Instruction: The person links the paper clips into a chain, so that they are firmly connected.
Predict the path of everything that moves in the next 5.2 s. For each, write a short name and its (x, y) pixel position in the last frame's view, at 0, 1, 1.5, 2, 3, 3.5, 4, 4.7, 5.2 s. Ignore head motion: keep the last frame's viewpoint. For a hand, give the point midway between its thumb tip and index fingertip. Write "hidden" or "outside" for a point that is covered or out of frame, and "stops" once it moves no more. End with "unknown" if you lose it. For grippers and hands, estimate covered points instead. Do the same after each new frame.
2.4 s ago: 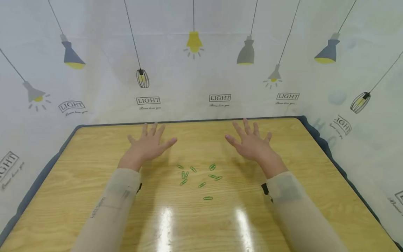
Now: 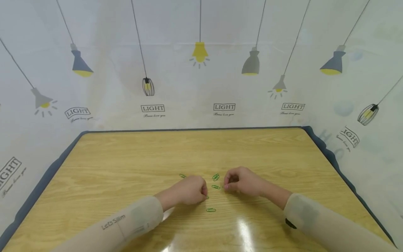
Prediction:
green paper clip: (207, 198) (203, 167) (204, 162) (205, 161) (201, 160) (201, 159) (203, 162) (202, 168) (203, 171)
green paper clip: (223, 188) (212, 165) (209, 162) (207, 160) (212, 161) (210, 164) (207, 162) (204, 168) (205, 171)
left hand: (206, 195) (204, 164) (202, 160) (204, 160) (202, 161) (203, 160) (203, 163) (203, 168) (203, 168)
right hand: (224, 184) (215, 163) (212, 160) (209, 160) (209, 158) (211, 160) (210, 161) (207, 167) (207, 168)

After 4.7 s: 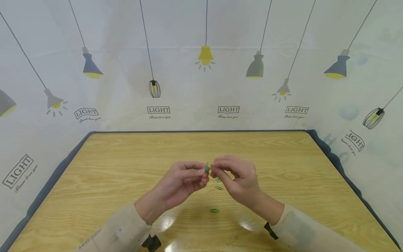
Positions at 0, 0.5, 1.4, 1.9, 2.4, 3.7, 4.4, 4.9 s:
green paper clip: (219, 188) (219, 188) (219, 188) (219, 188) (219, 188) (218, 179) (210, 167) (209, 168)
right hand: (212, 167) (212, 168) (217, 164) (214, 165) (218, 182) (220, 175) (214, 166) (210, 168)

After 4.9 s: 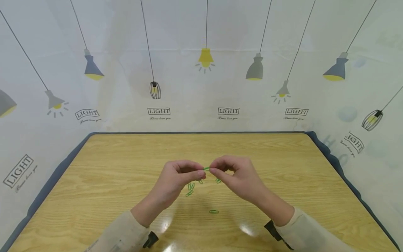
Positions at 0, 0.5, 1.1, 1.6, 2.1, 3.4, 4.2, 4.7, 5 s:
green paper clip: (214, 211) (214, 211) (214, 211) (214, 211) (214, 211) hidden hidden (213, 172) (213, 162)
right hand: (210, 169) (214, 166) (214, 165) (212, 167) (214, 165) (212, 209) (210, 199) (214, 168) (215, 161)

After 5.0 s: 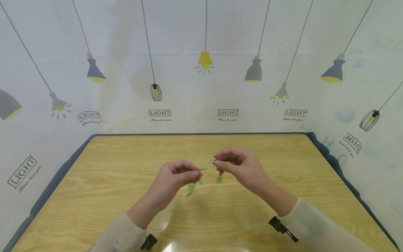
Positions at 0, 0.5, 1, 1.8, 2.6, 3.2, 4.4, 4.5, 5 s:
green paper clip: hidden hidden hidden (205, 184) (199, 190) hidden hidden hidden hidden
green paper clip: hidden hidden hidden (205, 178) (197, 183) hidden hidden hidden hidden
green paper clip: (213, 162) (204, 166) (205, 166) (204, 166) (203, 167) (204, 167) (202, 170) stops
green paper clip: (219, 179) (219, 179) (219, 179) (219, 179) (219, 179) (219, 179) (218, 179) (218, 178) (217, 167)
right hand: (215, 161) (207, 168) (208, 167) (208, 166) (206, 168) (213, 168) (220, 177) (221, 177) (218, 165)

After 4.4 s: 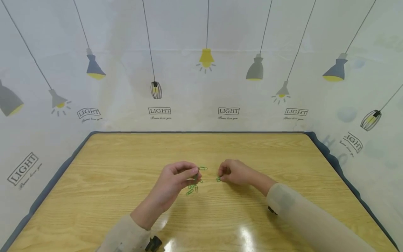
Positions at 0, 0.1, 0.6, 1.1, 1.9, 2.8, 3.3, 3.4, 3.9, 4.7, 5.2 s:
green paper clip: hidden hidden hidden hidden hidden (202, 194) (197, 191) (195, 190) (184, 185) hidden hidden
green paper clip: (219, 177) (218, 177) (217, 165) (208, 168) (205, 170) (206, 173) (204, 171) (203, 170) (200, 164) stops
green paper clip: (219, 180) (219, 180) (219, 180) (219, 180) (219, 180) (219, 180) (219, 180) (219, 180) (219, 180) (220, 180) (220, 170)
right hand: (220, 175) (220, 175) (219, 163) (212, 166) (208, 169) (208, 173) (211, 170) (213, 170) (220, 176) (220, 177) (221, 171)

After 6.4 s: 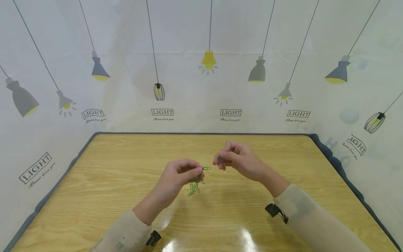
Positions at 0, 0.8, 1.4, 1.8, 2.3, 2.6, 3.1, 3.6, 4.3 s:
green paper clip: (207, 169) (205, 167) (203, 163) (201, 160) (202, 160) (200, 161) (200, 162) hidden hidden
green paper clip: (219, 160) (215, 158) (206, 164) (205, 160) (203, 162) (204, 161) (206, 158) (204, 159) (201, 163)
left hand: (204, 167) (202, 166) (200, 162) (199, 161) (200, 161) (199, 161) (198, 162) (204, 160) (199, 163)
right hand: (222, 155) (215, 155) (209, 164) (208, 161) (205, 164) (206, 163) (209, 160) (207, 161) (205, 161)

